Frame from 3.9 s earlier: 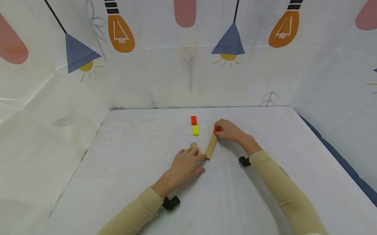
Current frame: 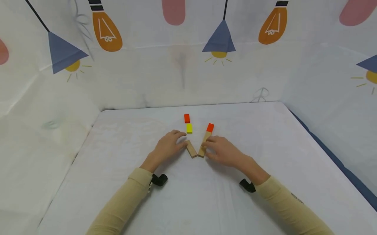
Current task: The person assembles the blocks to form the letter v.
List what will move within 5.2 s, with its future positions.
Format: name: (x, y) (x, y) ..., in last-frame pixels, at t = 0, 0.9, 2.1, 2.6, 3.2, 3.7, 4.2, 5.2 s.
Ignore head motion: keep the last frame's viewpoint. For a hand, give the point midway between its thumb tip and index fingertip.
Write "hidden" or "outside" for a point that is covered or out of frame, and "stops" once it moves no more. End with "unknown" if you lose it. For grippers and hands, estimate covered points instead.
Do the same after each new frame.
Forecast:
small yellow block: (189, 129) (189, 129) (189, 129) (189, 128) (189, 129) (187, 129) (185, 131) (184, 134)
left hand: (187, 140) (186, 131) (189, 131) (189, 132) (188, 132) (187, 133) (185, 134) (184, 138)
right hand: (205, 153) (199, 161) stops

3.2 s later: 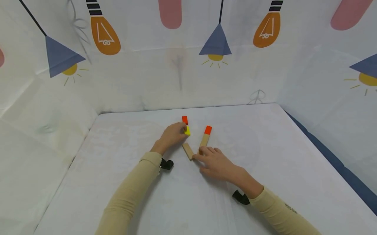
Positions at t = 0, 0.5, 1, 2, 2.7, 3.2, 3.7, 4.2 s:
small yellow block: (187, 131) (186, 131) (183, 133) (183, 136) stops
left hand: (187, 134) (185, 135) (183, 136) (183, 140) stops

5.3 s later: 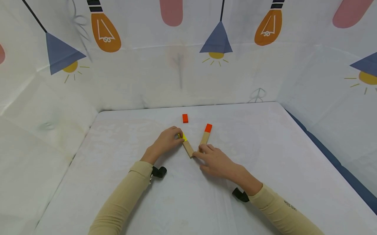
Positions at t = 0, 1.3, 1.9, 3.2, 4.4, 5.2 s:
left hand: (183, 140) (184, 140) (183, 136) (182, 119) (187, 121) (183, 122)

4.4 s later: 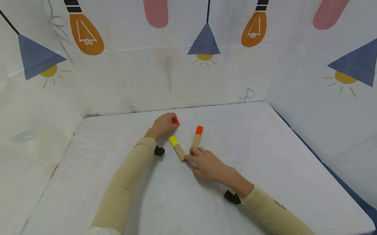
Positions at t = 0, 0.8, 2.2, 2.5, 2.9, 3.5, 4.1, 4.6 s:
small red block: (176, 121) (172, 123) (169, 129) (169, 129) (167, 130) stops
left hand: (177, 124) (173, 125) (170, 131) (169, 132) stops

